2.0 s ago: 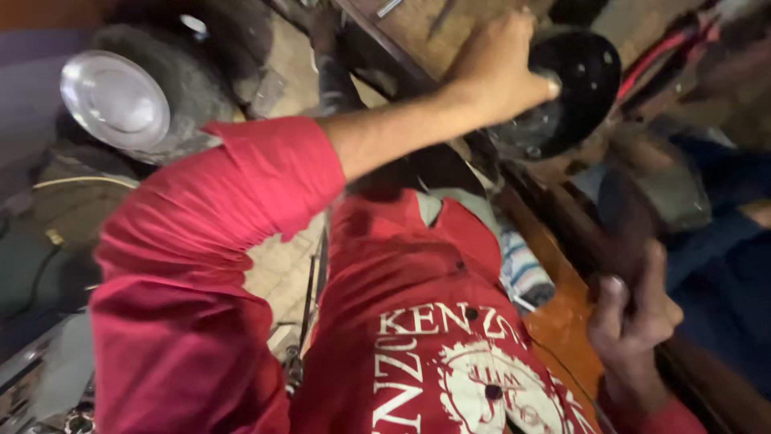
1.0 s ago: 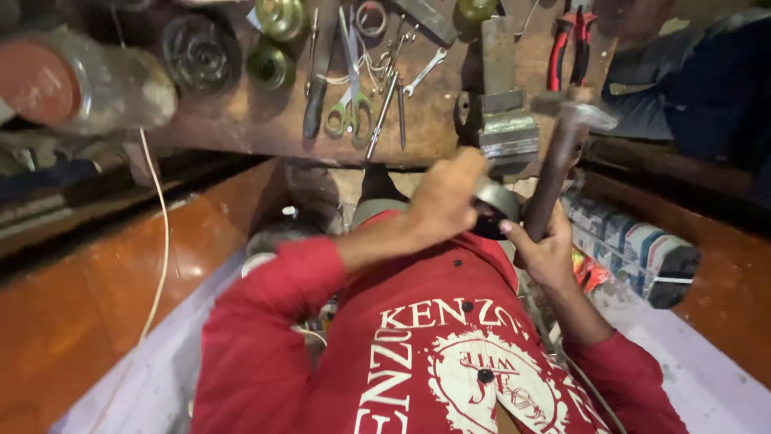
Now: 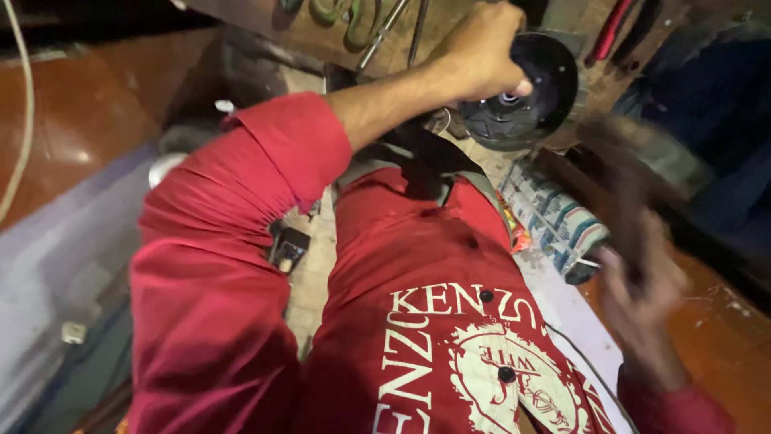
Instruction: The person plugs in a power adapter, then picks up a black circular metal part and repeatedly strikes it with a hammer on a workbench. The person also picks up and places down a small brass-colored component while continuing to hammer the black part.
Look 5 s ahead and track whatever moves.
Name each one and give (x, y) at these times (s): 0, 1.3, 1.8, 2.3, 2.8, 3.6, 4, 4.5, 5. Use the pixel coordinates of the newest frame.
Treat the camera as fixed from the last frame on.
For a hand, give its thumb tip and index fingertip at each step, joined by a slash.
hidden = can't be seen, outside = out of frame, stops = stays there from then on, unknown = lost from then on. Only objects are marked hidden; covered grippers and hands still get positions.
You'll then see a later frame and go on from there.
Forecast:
black round metal motor cover: (523, 92) (603, 68) (554, 89) (489, 111) (349, 91) outside outside (475, 1) (468, 9)
hammer with wooden handle: (626, 203) outside (596, 167) (643, 71) (600, 40) stops
left hand: (526, 84)/(517, 35) (588, 43)/(591, 7) (554, 69)/(548, 42) (488, 101)/(487, 60) (324, 85)/(329, 60) outside outside outside outside
right hand: (606, 251)/(635, 216) (632, 234)/(662, 205) (616, 219)/(644, 188) (616, 132)/(652, 104) outside outside (498, 17)/outside (500, 47)/(506, 18) (538, 58)/(506, 21)

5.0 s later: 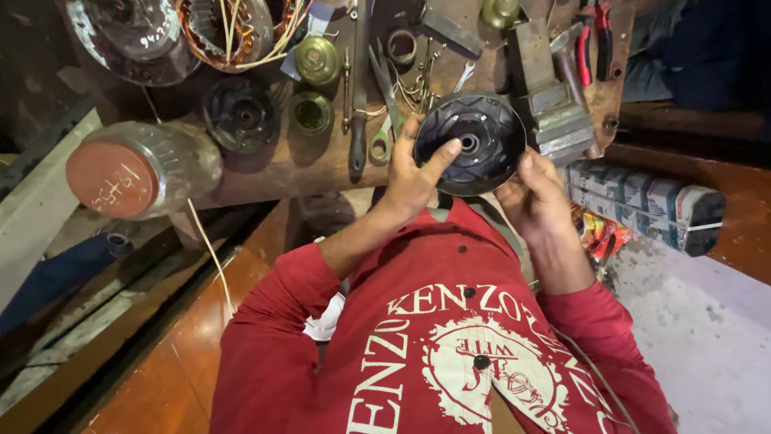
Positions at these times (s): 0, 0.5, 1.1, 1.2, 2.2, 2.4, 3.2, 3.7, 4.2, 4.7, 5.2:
black round metal motor cover: (470, 143) (466, 150) (472, 152) (471, 152) (462, 158) (432, 196) (381, 183) (453, 153) (521, 144) (464, 145) (480, 145)
small metal screw: hidden hidden hidden hidden hidden hidden hidden hidden (564, 167) (524, 182) (519, 181)
left hand: (455, 144)/(447, 124) (452, 152)/(450, 124) (455, 153)/(454, 126) (454, 153)/(453, 126) (446, 166)/(435, 135) (417, 202)/(427, 170) (370, 176)/(373, 166) (444, 149)/(441, 126) (507, 140)/(528, 141) (485, 146)/(501, 137) (482, 138)/(510, 131)
right hand: (528, 151)/(496, 134) (500, 157)/(493, 138) (502, 161)/(494, 144) (501, 160)/(493, 144) (510, 167)/(501, 150) (464, 183)/(463, 157) (449, 54)/(443, 45) (518, 128)/(515, 120) (566, 177)/(568, 163) (532, 193)/(542, 176) (531, 193)/(543, 181)

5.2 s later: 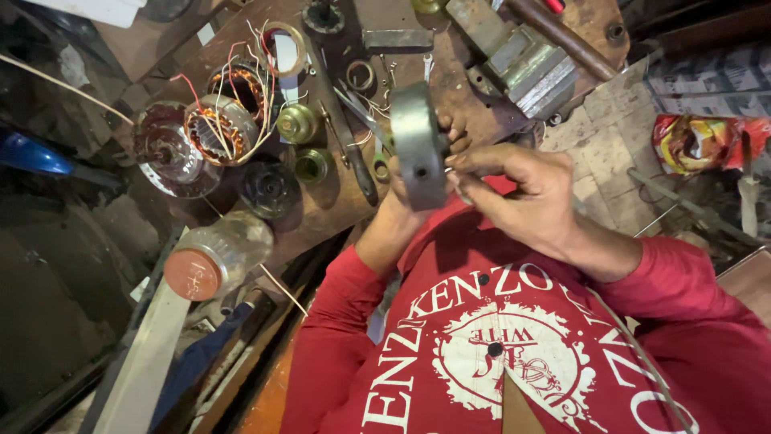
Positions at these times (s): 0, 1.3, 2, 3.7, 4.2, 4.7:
black round metal motor cover: (418, 146) (509, 128) (508, 105) (520, 76) (519, 83) (501, 85)
hammer with wooden handle: (561, 35) (561, 35) outside (615, 75) outside (598, 61)
left hand: (415, 140)/(444, 120) (498, 135)/(491, 123) (502, 110)/(494, 108) (505, 83)/(482, 90) (509, 87)/(483, 95) (506, 93)/(473, 89)
right hand: (468, 176)/(471, 162) (544, 123)/(538, 96) (580, 49)/(565, 16) (685, 83)/(656, 62) (703, 76)/(681, 63) (648, 81)/(631, 54)

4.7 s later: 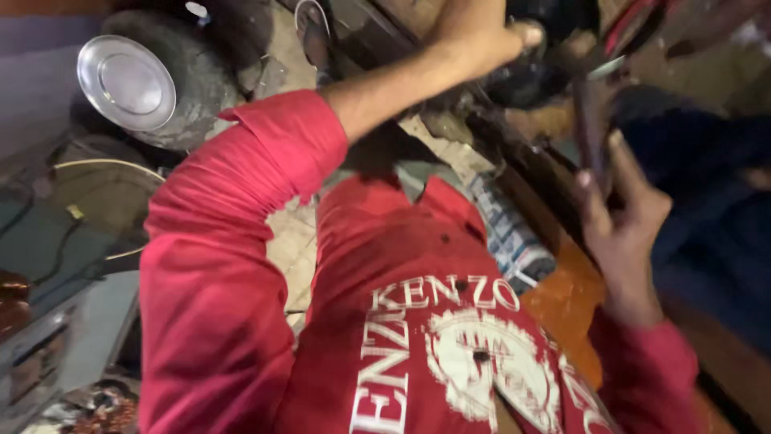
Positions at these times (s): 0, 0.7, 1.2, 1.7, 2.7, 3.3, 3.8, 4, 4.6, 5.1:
black round metal motor cover: (540, 43) (506, 108) (481, 154) (506, 75) (532, 58) (537, 62) (531, 62) (539, 67) (548, 51) (526, 57)
hammer with wooden handle: (592, 130) (558, 143) (572, 122) (609, 77) (563, 151) (554, 154) (653, 212) (596, 165) (604, 166) (554, 152)
left hand: (531, 55)/(528, 9) (491, 170)/(492, 163) (496, 132)/(510, 84) (501, 78)/(490, 58) (528, 60)/(511, 8) (528, 51)/outside (527, 61)/(510, 9) (532, 51)/outside (531, 36)/outside (526, 55)/(516, 12)
right hand: (577, 180)/(611, 154) (500, 204)/(533, 170) (526, 162)/(530, 144) (539, 114)/(555, 111) (568, 217)/(587, 183) (559, 206)/(577, 174) (608, 224)/(623, 200) (579, 197)/(596, 174) (580, 183)/(607, 154) (557, 203)/(574, 171)

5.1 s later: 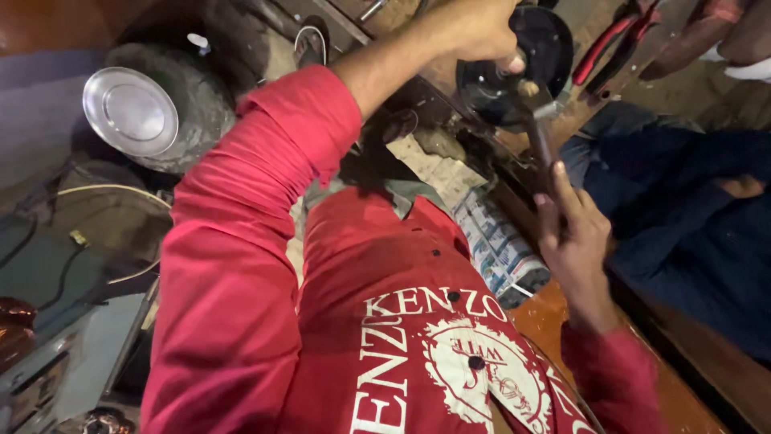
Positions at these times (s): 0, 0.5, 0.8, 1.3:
black round metal motor cover: (516, 66) (547, 34) (510, 87) (522, 65)
hammer with wooden handle: (545, 157) (573, 144) (586, 166) (575, 161)
left hand: (515, 65)/(505, 25) (520, 67)/(508, 31) (509, 57)/(491, 41) (507, 59)/(483, 45)
right hand: (550, 207)/(564, 175) (557, 199)/(592, 167) (562, 210)/(596, 188) (559, 206)/(591, 176)

